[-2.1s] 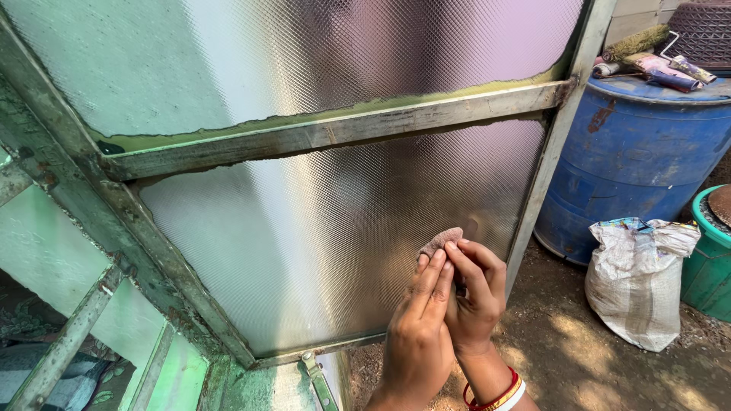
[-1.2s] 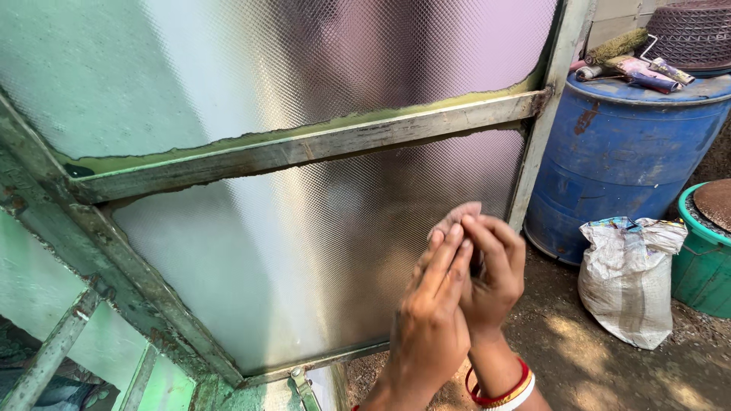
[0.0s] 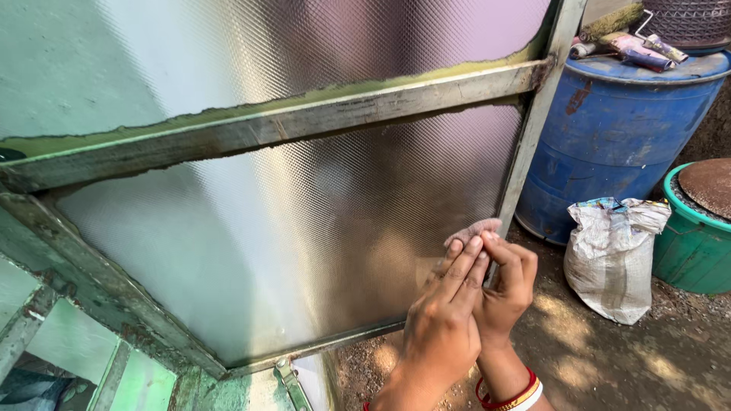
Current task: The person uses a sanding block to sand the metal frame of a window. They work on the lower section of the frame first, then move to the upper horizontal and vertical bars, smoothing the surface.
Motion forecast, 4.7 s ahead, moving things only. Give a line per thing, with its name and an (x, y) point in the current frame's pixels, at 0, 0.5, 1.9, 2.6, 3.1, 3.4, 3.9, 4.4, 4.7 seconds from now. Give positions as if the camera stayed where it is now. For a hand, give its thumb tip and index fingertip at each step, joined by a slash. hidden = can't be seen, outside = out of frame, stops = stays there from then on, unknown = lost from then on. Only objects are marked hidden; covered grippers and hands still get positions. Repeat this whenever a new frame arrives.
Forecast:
small pinkish-brown sanding pad: (473, 234) (476, 211) (438, 243) (459, 257) (463, 267) (466, 254) (466, 271) (466, 263) (465, 275)
left hand: (465, 293)/(481, 251) (472, 269)/(484, 228) (433, 292)/(448, 264) (457, 299)/(462, 270) (459, 312)/(465, 284) (458, 308)/(467, 273) (464, 316)/(470, 287) (459, 317)/(471, 286) (460, 318)/(469, 300)
right hand: (473, 250)/(486, 236) (483, 224)/(490, 209) (432, 256)/(445, 244) (454, 273)/(466, 261) (462, 282)/(472, 272) (468, 270)/(475, 257) (461, 284)/(474, 274) (469, 278)/(475, 269) (461, 288)/(472, 280)

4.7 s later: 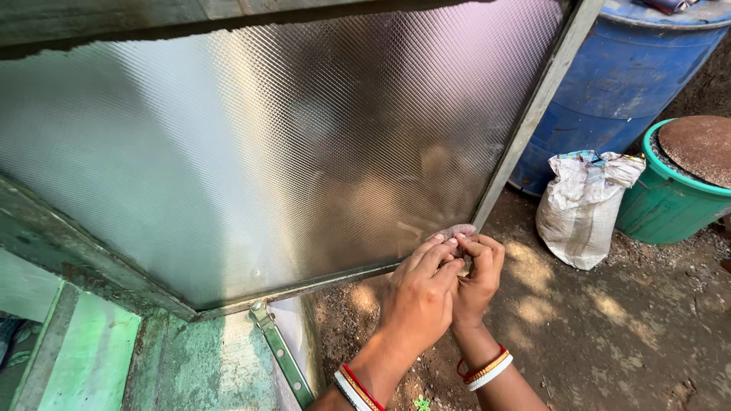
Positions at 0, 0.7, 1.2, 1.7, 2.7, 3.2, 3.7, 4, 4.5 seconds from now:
small pinkish-brown sanding pad: (455, 234) (455, 241) (447, 235) (438, 211) (406, 231) (404, 214) (380, 257) (382, 219) (354, 268)
left hand: (447, 280)/(457, 261) (452, 282)/(457, 270) (443, 277)/(447, 266) (431, 266)/(439, 237) (402, 266)/(404, 264) (398, 264)/(406, 253) (379, 286)/(383, 277) (378, 271)/(384, 254) (352, 295)/(356, 296)
right hand: (448, 248)/(462, 240) (445, 255)/(459, 247) (438, 248)/(451, 239) (436, 230)/(447, 216) (404, 254)/(410, 237) (401, 237)/(409, 220) (381, 282)/(382, 264) (381, 246)/(388, 224) (357, 290)/(355, 273)

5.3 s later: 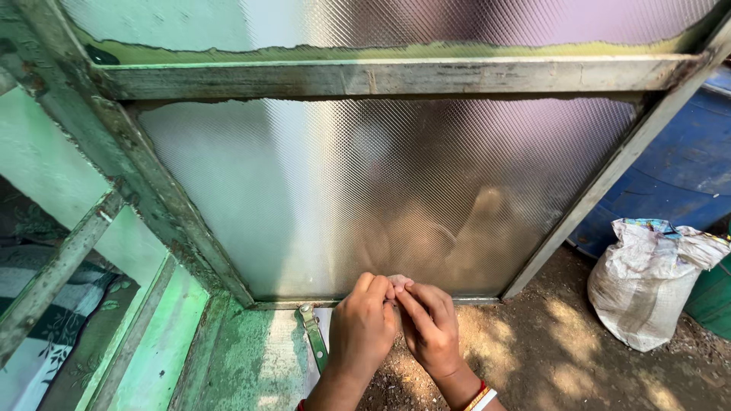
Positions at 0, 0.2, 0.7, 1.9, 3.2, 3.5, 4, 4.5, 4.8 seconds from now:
small pinkish-brown sanding pad: (399, 281) (392, 277) (389, 257) (363, 286) (340, 257) (338, 286) (317, 262) (305, 270) (292, 260)
left hand: (386, 299)/(388, 294) (387, 292)/(382, 288) (377, 275)/(377, 266) (349, 291)/(350, 293) (334, 270)/(333, 275) (326, 294)/(329, 294) (311, 275)/(306, 277) (302, 285)/(296, 286) (291, 276)/(284, 271)
right hand: (399, 304)/(399, 287) (400, 297)/(394, 282) (396, 271)/(398, 263) (370, 304)/(363, 291) (353, 273)/(343, 261) (347, 301)/(337, 289) (330, 282)/(319, 267) (325, 293)/(310, 276) (310, 284)/(290, 266)

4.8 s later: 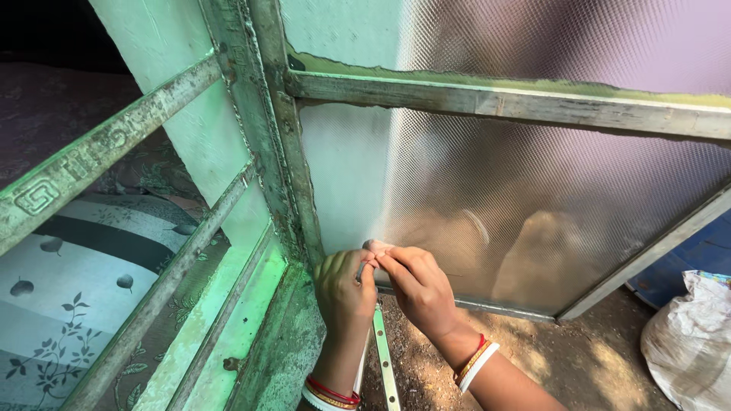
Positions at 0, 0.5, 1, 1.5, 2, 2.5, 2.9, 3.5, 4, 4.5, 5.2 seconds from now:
small pinkish-brown sanding pad: (377, 248) (359, 250) (345, 261) (330, 235) (337, 268) (330, 236) (334, 237) (327, 173) (335, 218) (334, 195) (350, 189)
left hand: (371, 262)/(367, 257) (350, 264)/(351, 259) (338, 274)/(336, 267) (324, 251)/(321, 239) (327, 274)/(327, 275) (334, 252)/(322, 234) (342, 254)/(335, 239) (331, 193)/(327, 178) (333, 233)/(338, 219) (340, 210)/(338, 196) (352, 208)/(352, 191)
right hand: (390, 271)/(380, 251) (380, 278)/(364, 254) (365, 289)/(351, 268) (350, 268)/(334, 239) (350, 287)/(337, 273) (346, 279)/(337, 256) (361, 318)/(357, 299) (361, 316)/(360, 307) stops

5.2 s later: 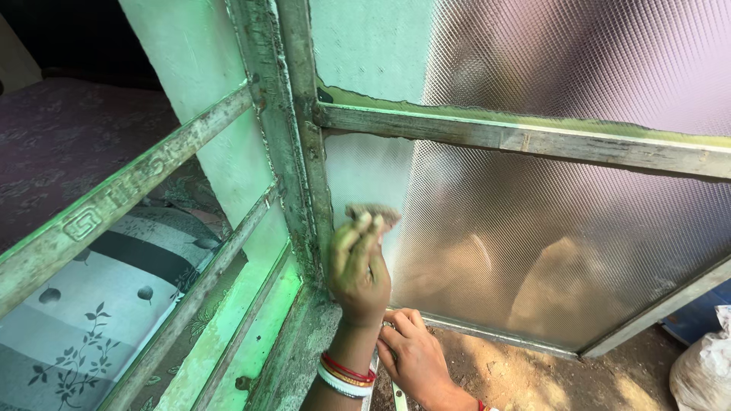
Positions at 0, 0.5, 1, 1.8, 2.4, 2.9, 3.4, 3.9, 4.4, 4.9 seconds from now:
small pinkish-brown sanding pad: (373, 217) (390, 246) (400, 242) (448, 230) (479, 223) (478, 257) (513, 216) (506, 272) (541, 237) (558, 254)
left hand: (374, 236)/(376, 220) (381, 264)/(392, 249) (404, 265)/(412, 259) (434, 256)/(439, 251) (459, 251)/(470, 246) (465, 286)/(471, 278) (496, 250)/(504, 239) (480, 306)/(492, 296) (517, 276)/(530, 262) (513, 264)/(518, 234)
right hand: (378, 344)/(378, 333) (387, 328)/(389, 317) (428, 270)/(418, 246) (444, 260)/(448, 236) (482, 247)/(481, 233) (481, 280)/(480, 264) (521, 244)/(523, 228) (480, 304)/(501, 281) (523, 272)/(539, 249) (557, 272)/(561, 255)

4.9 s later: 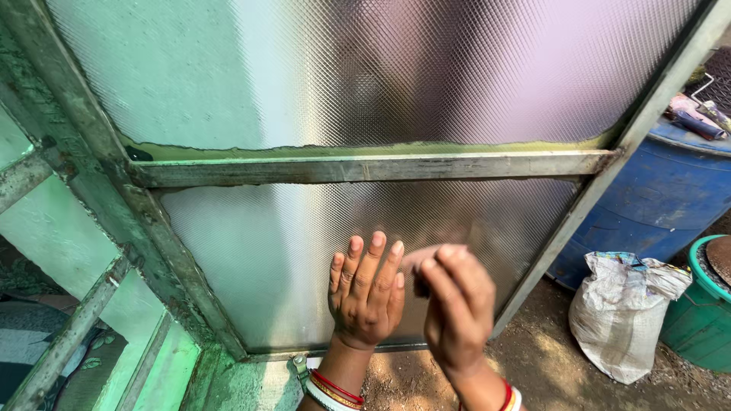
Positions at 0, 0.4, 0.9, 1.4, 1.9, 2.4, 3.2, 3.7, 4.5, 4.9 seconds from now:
small pinkish-brown sanding pad: (429, 258) (445, 250) (469, 201) (454, 274) (484, 244) (513, 229) (542, 206) (518, 246) (505, 270) (526, 234)
left hand: (397, 273)/(395, 243) (398, 274)/(388, 251) (397, 274)/(390, 252) (397, 273)/(392, 251) (398, 273)/(393, 253) (396, 274)/(392, 253) (391, 273)/(386, 253) stops
right hand: (434, 274)/(430, 260) (440, 268)/(441, 255) (475, 222)/(476, 201) (449, 286)/(452, 276) (484, 264)/(485, 251) (507, 242)/(518, 231) (548, 226)/(550, 211) (518, 257)/(522, 250) (505, 279)/(507, 273) (527, 249)/(531, 240)

